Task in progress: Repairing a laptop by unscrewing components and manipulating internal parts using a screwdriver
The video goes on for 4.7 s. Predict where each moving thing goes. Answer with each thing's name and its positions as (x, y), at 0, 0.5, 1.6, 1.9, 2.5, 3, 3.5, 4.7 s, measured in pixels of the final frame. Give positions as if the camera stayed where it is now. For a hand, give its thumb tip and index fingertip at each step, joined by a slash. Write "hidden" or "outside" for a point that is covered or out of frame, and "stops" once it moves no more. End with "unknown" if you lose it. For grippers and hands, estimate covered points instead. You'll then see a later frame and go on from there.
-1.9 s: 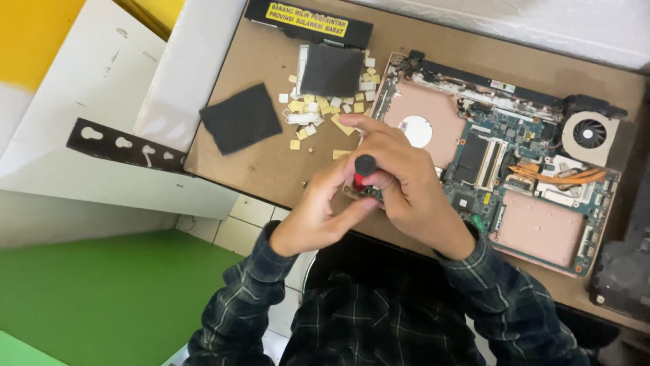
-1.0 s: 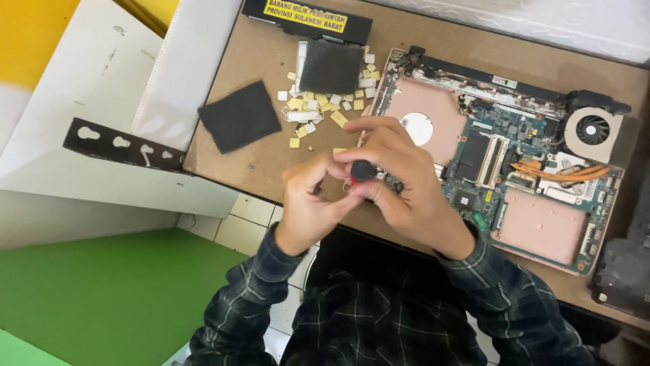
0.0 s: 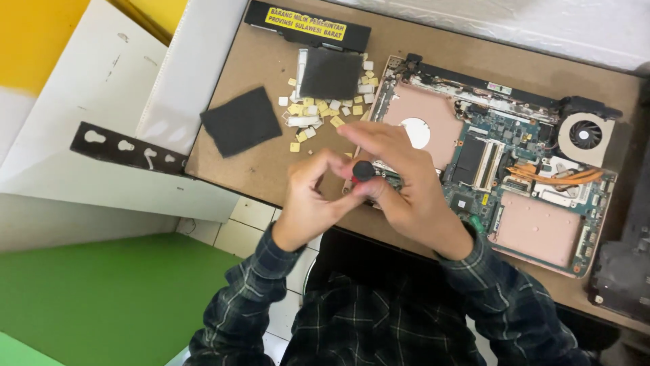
left hand: (371, 191)/(351, 174) (373, 186)/(354, 181) (371, 181)/(371, 180) (372, 197)/(383, 167) (366, 195)/(369, 165) (362, 190)/(370, 173) (364, 190)/(371, 158) (375, 195)/(359, 174)
right hand: (357, 177)/(344, 134) (359, 166)/(368, 108) (366, 201)/(349, 161) (368, 164)/(352, 172) (361, 172)/(332, 161) (370, 168)/(337, 155) (367, 165)/(338, 163) (379, 165)/(348, 136)

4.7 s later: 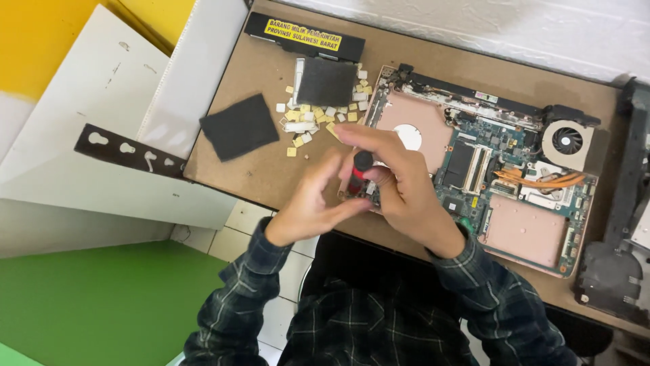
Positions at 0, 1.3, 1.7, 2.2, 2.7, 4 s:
red and black screwdriver: (357, 176) (489, 175) (482, 173) (478, 173) (404, 182) (360, 178)
left hand: (369, 196)/(353, 176) (345, 193)/(351, 196) (356, 194)/(351, 198) (353, 184)/(349, 198) (366, 205)/(366, 179) (356, 190)/(357, 178)
right hand: (372, 166)/(343, 138) (529, 174)/(511, 148) (517, 167)/(496, 147) (512, 168)/(489, 146) (406, 180)/(389, 163) (361, 176)/(338, 161)

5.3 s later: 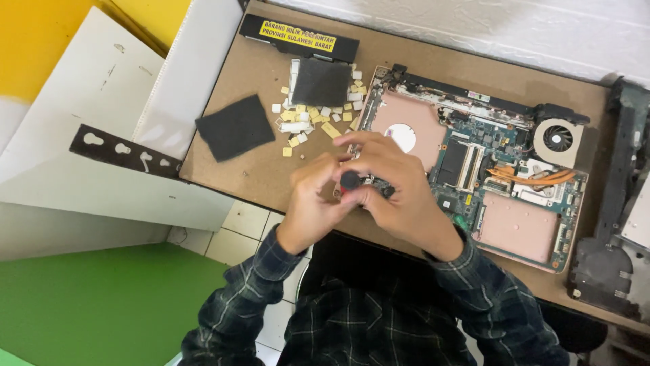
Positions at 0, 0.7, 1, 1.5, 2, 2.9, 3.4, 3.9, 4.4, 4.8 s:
red and black screwdriver: (348, 186) (352, 179) (354, 173) (346, 180) (356, 171) (334, 162) (365, 181) (480, 155) (475, 155) (474, 156)
left hand: (370, 194)/(344, 190) (361, 200)/(363, 171) (365, 192)/(347, 183) (366, 188)/(332, 185) (363, 189)/(340, 185) (366, 177)/(331, 165) (381, 204)/(360, 185) (351, 196)/(349, 196) (351, 194)/(347, 195) (346, 190)/(343, 198)
right hand: (348, 182)/(336, 178) (354, 178)/(332, 151) (340, 187)/(345, 128) (335, 197)/(336, 140) (335, 184)/(340, 128) (386, 178)/(373, 135) (355, 214)/(359, 199) (443, 180)/(434, 172) (438, 178)/(431, 172) (437, 181)/(430, 174)

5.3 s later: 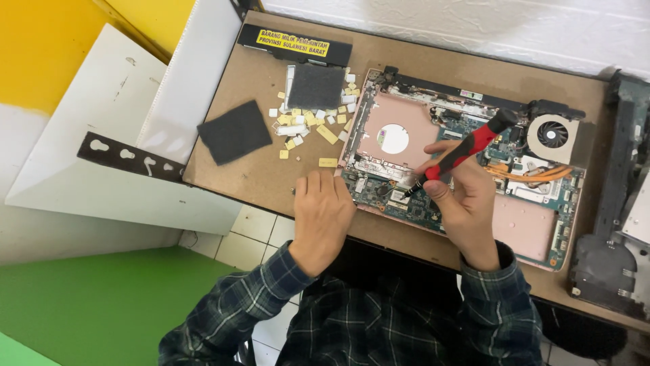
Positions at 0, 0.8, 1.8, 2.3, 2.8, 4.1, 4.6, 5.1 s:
red and black screwdriver: (460, 154) (456, 153) (450, 154) (451, 155) (448, 155) (329, 170) (329, 184) (330, 181)
left hand: (335, 185)/(335, 195) (342, 195)/(341, 196) (334, 194)/(336, 192) (339, 193)/(335, 193) (337, 195)/(337, 194) (329, 173)/(332, 159) (345, 189)/(324, 184) (339, 191)/(342, 174)
right hand: (425, 178)/(419, 173) (422, 179)/(415, 173) (417, 179)/(411, 172) (415, 179)/(411, 172) (414, 180)/(409, 174) (325, 188)/(339, 183) (324, 197)/(331, 170) (329, 188)/(329, 168)

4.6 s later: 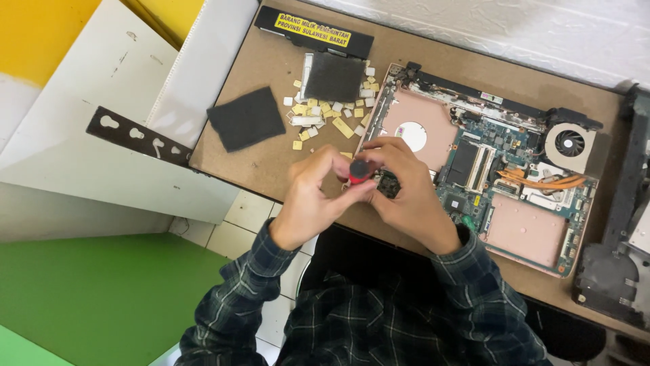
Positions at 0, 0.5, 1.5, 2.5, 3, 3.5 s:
red and black screwdriver: (356, 178) (360, 175) (359, 173) (344, 178) (369, 165) (354, 174)
left hand: (374, 185)/(353, 177) (371, 186)/(377, 169) (378, 195)/(369, 152) (376, 177)/(348, 173) (365, 194)/(371, 139) (377, 175)/(341, 171)
right hand: (349, 191)/(357, 163) (355, 182)/(358, 161) (346, 189)/(345, 138) (344, 204)/(357, 124) (364, 174)/(357, 142) (347, 198)/(353, 134)

